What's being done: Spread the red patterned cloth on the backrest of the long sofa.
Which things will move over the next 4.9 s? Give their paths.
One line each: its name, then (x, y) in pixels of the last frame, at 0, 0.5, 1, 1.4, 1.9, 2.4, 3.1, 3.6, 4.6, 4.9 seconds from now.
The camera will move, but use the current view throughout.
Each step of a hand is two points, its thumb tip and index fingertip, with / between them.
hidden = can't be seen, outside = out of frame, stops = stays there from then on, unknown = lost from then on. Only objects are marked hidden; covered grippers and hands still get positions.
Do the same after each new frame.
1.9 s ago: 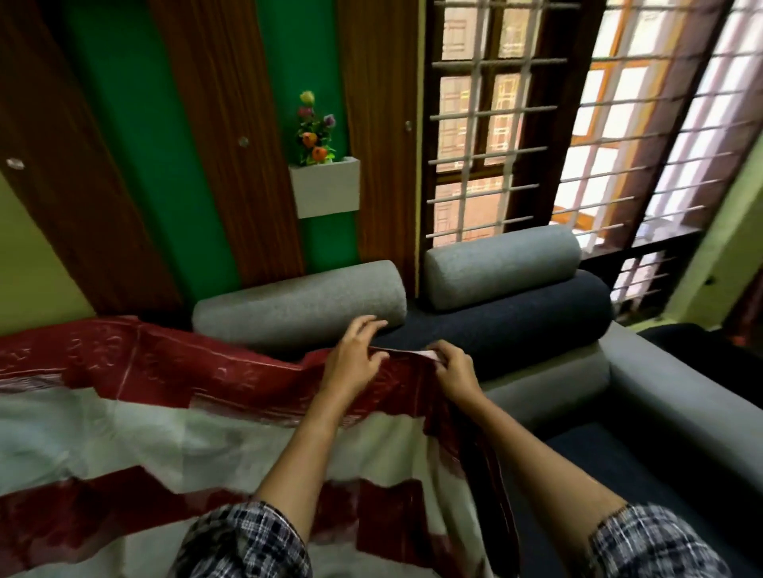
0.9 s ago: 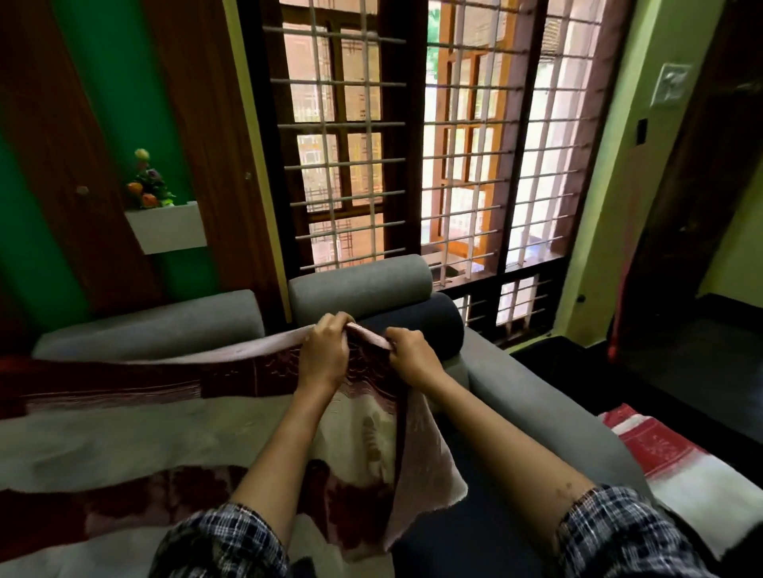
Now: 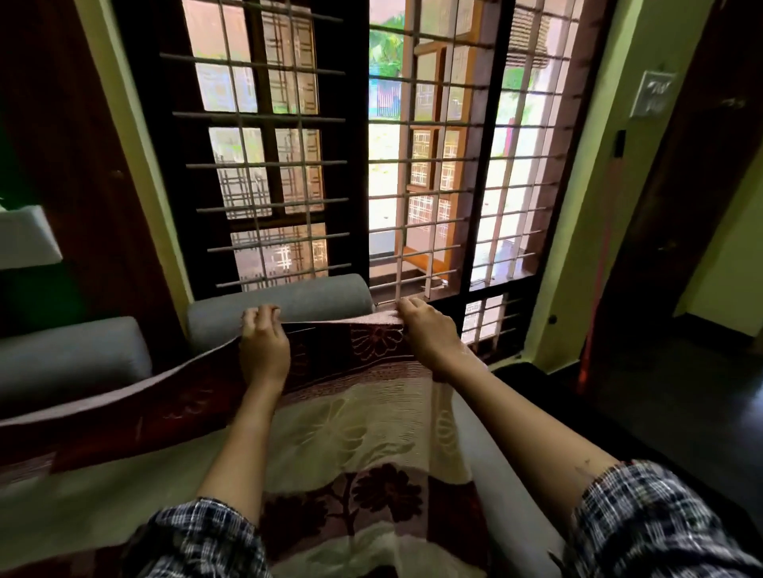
red and white patterned cloth: (179, 489) (193, 449) (253, 423) (280, 404) (276, 357) (259, 327) (266, 332) (272, 366) (280, 371) (285, 371)
left hand: (273, 312)/(274, 314) (313, 319)/(311, 310) (319, 305)/(310, 300) (319, 294)/(311, 290) (297, 251)/(292, 251) (284, 262)/(282, 260) (326, 269)/(321, 280) (369, 306)/(365, 297) (411, 349)/(412, 348) (412, 341)/(414, 339)
right hand: (410, 321)/(402, 312) (405, 300)/(398, 291) (429, 294)/(423, 290) (438, 277)/(436, 279) (416, 233)/(415, 234) (381, 245)/(382, 244) (342, 270)/(341, 275) (391, 337)/(394, 337) (429, 410)/(419, 413) (429, 389)/(430, 383)

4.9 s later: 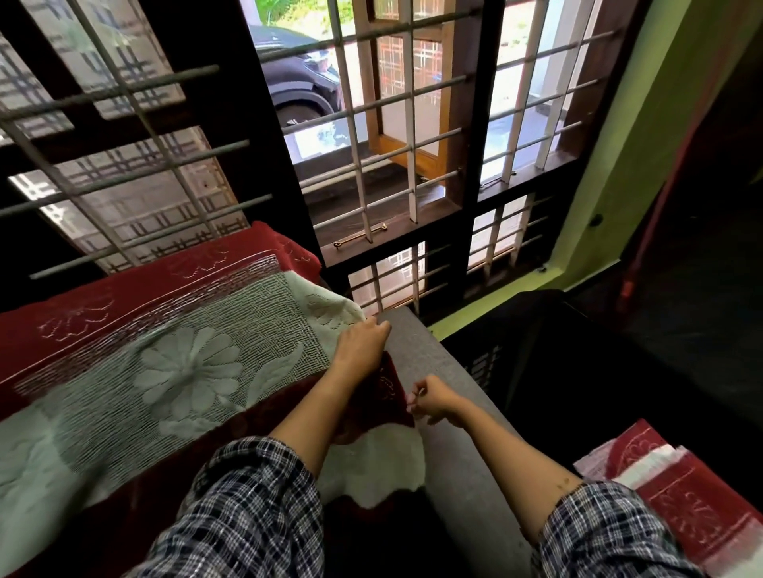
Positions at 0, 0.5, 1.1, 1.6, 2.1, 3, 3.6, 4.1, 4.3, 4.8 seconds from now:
red and white patterned cloth: (131, 453) (104, 478) outside outside outside outside outside outside outside outside
left hand: (376, 337)/(380, 330) (376, 333)/(380, 319) (139, 428)/(155, 407) outside unknown
right hand: (411, 406)/(410, 400) (387, 340)/(385, 338) (282, 358)/(266, 371) outside unknown

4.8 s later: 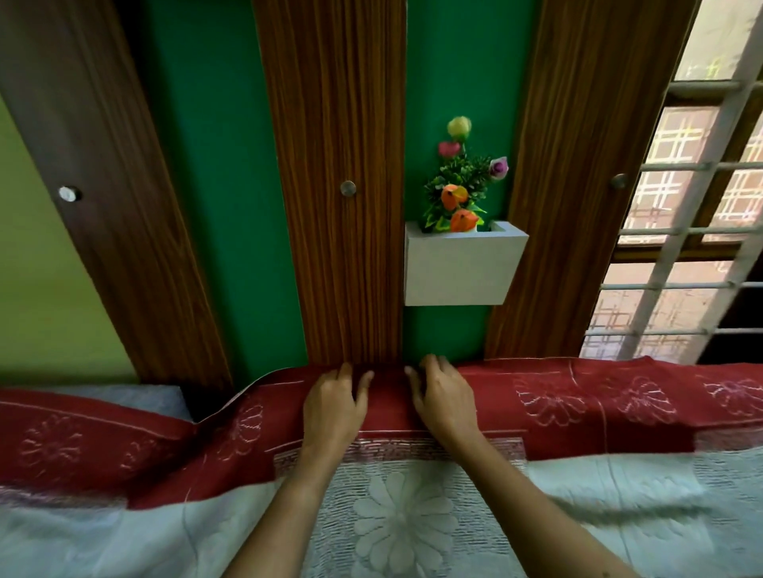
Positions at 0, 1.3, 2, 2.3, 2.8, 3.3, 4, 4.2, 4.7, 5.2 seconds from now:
red and white patterned cloth: (403, 507) (391, 488) (391, 488) (391, 488) (391, 488) (391, 488) outside outside (20, 493) outside
left hand: (368, 371)/(351, 373) (294, 422)/(298, 429) unknown
right hand: (408, 374)/(419, 379) (354, 429)/(349, 423) outside unknown

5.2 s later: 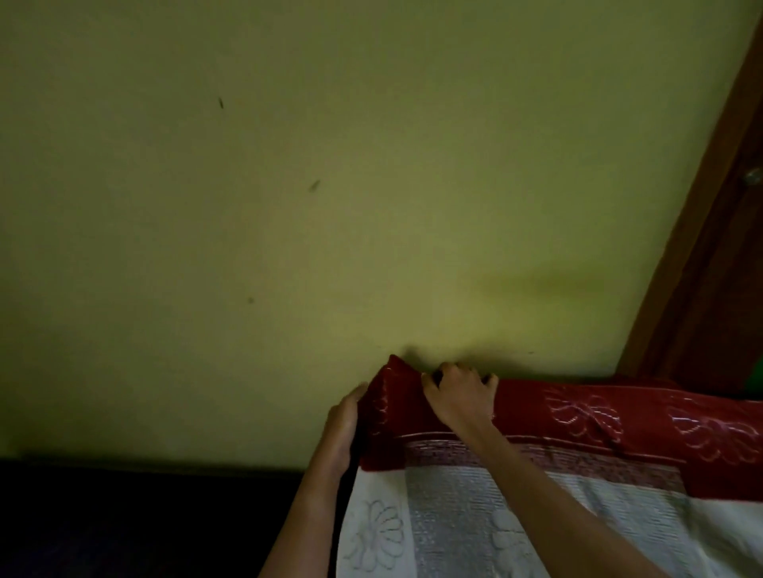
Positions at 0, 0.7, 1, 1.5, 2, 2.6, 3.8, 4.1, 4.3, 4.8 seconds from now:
red and white patterned cloth: (572, 495) (558, 512) outside outside outside outside stops
left hand: (363, 387)/(371, 403) (319, 404)/(347, 424) (328, 466)/(336, 473) (321, 480)/(319, 487) (317, 482)/(309, 466) outside unknown
right hand: (428, 370)/(436, 377) (412, 372)/(416, 374) (366, 500)/(359, 481) outside outside/(325, 576) outside unknown

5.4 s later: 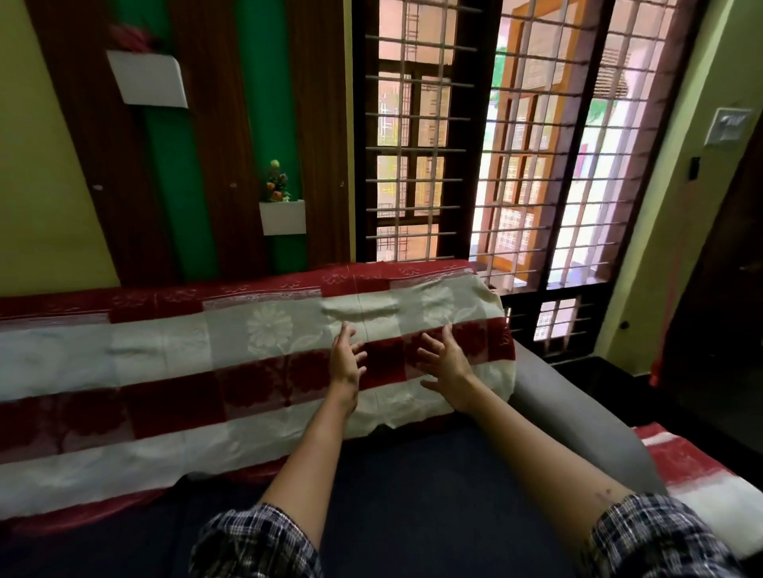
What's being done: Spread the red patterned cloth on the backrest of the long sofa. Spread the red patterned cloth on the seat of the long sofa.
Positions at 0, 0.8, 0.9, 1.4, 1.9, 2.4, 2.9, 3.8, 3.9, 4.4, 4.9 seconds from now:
red and white patterned cloth: (262, 375) (262, 375) (262, 375) (276, 356) (271, 361) (266, 371) stops
left hand: (346, 320)/(357, 326) (342, 258)/(343, 264) (344, 257)/(343, 261) (330, 265)/(322, 267) (324, 272)/(322, 273) (333, 255)/(331, 260) (332, 259)/(334, 267) (533, 352)/(524, 357) (578, 357)/(568, 362) outside (757, 419)/(749, 431)
right hand: (444, 321)/(419, 331) (380, 249)/(368, 260) (375, 246)/(365, 257) (361, 261)/(362, 265) (358, 262)/(362, 264) (371, 244)/(364, 254) (385, 248)/(375, 260) (605, 342)/(579, 351) (649, 349)/(621, 356) outside outside

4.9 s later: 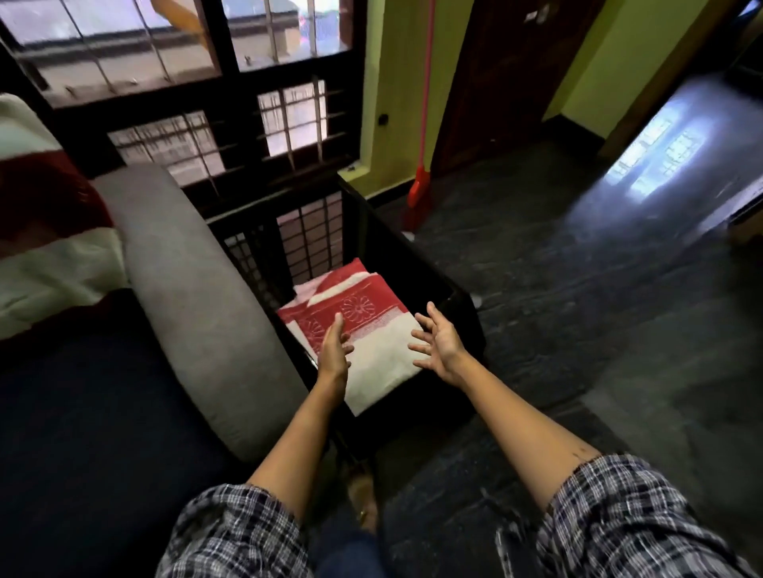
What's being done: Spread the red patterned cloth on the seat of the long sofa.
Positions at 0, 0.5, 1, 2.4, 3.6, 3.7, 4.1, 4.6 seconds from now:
red and white patterned cloth: (361, 336) (361, 336) (361, 336) (342, 346) hidden hidden hidden hidden
left hand: (340, 315)/(349, 321) (364, 301)/(367, 309) (374, 320)/(375, 329) (331, 301)/(318, 302) unknown
right hand: (426, 305)/(414, 317) (431, 294)/(424, 310) (422, 335)/(425, 337) (326, 299)/(334, 297) unknown

